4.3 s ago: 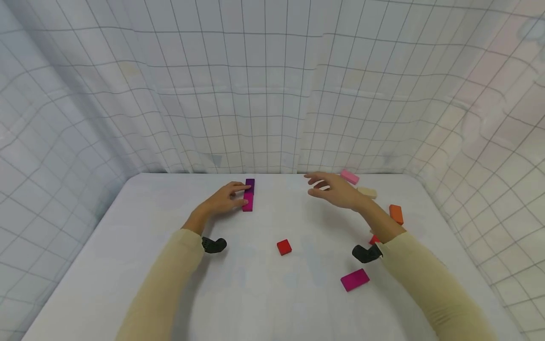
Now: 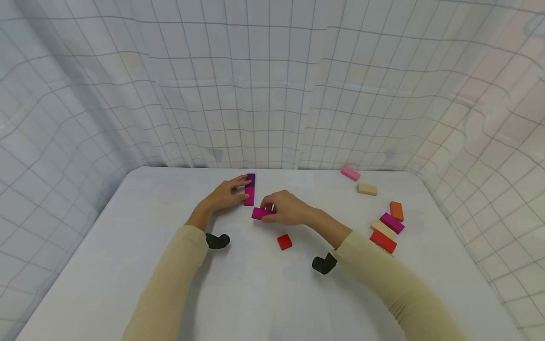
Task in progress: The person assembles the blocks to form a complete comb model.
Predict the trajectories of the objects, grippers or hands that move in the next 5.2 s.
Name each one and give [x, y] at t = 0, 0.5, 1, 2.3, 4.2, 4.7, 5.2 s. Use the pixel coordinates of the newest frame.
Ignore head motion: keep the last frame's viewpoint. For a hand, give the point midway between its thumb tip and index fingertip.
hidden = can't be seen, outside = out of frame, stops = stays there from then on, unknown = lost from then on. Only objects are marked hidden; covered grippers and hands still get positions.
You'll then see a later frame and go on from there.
magenta rectangular block: [262, 214] [258, 217] [253, 217] [247, 214] stops
right hand: [249, 216] [243, 210] [241, 218] [235, 217] [305, 219] [289, 234] [279, 240]

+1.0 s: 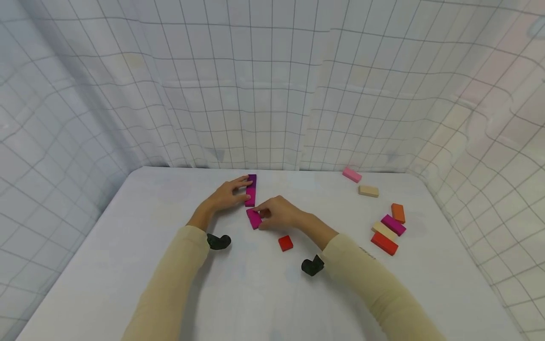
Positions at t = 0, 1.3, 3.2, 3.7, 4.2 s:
right hand: [242, 219] [236, 217] [306, 220] [289, 235] [280, 241]

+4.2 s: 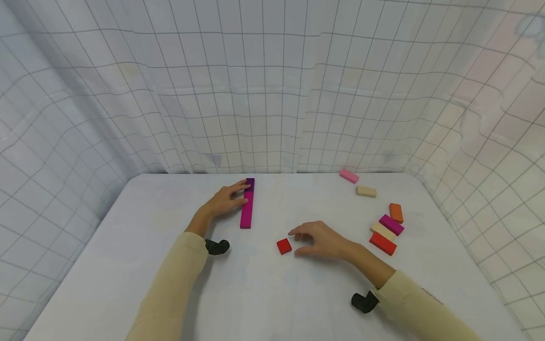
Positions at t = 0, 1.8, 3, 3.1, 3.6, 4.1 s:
small red square block: [284, 246] [265, 236] [245, 234] stops
right hand: [278, 244] [255, 237] [236, 237] stops

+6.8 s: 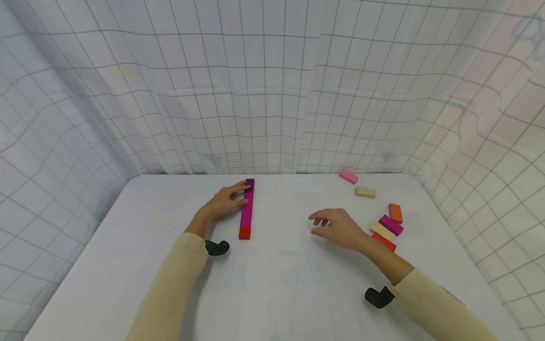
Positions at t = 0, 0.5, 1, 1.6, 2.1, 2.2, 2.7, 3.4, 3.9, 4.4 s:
long red rectangular block: [384, 242] [384, 242] [384, 242] [382, 244] [379, 244] [378, 246] [375, 247] [350, 241] [330, 241] [303, 244]
right hand: [298, 226] [334, 227] [363, 228] [368, 239] [363, 245] [363, 244] [360, 248] [336, 242] [315, 242] [289, 247]

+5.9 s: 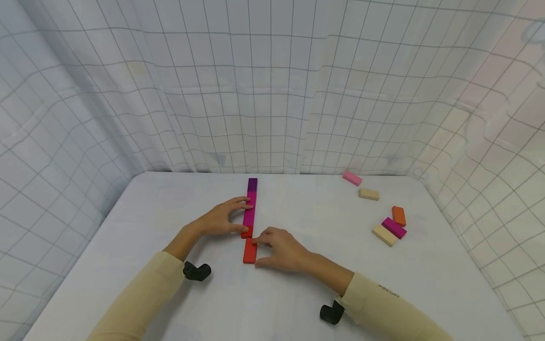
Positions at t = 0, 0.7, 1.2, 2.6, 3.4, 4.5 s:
beige wooden block: [385, 235] [385, 235] [385, 235] [385, 235] [385, 235] [372, 232]

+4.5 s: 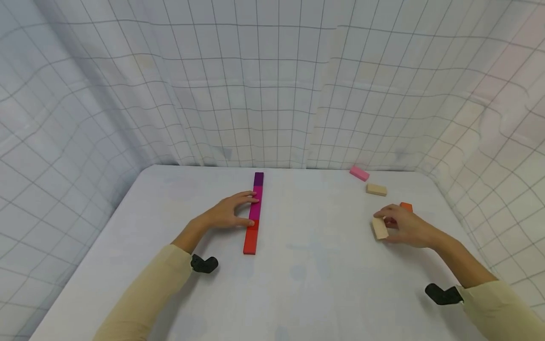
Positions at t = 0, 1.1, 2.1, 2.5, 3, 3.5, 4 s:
beige wooden block: [379, 227] [333, 229] [278, 252] [256, 270] [251, 266] [246, 266] [246, 265]
right hand: [365, 228] [320, 231] [265, 254] [243, 271] [241, 272] [236, 273] [236, 271]

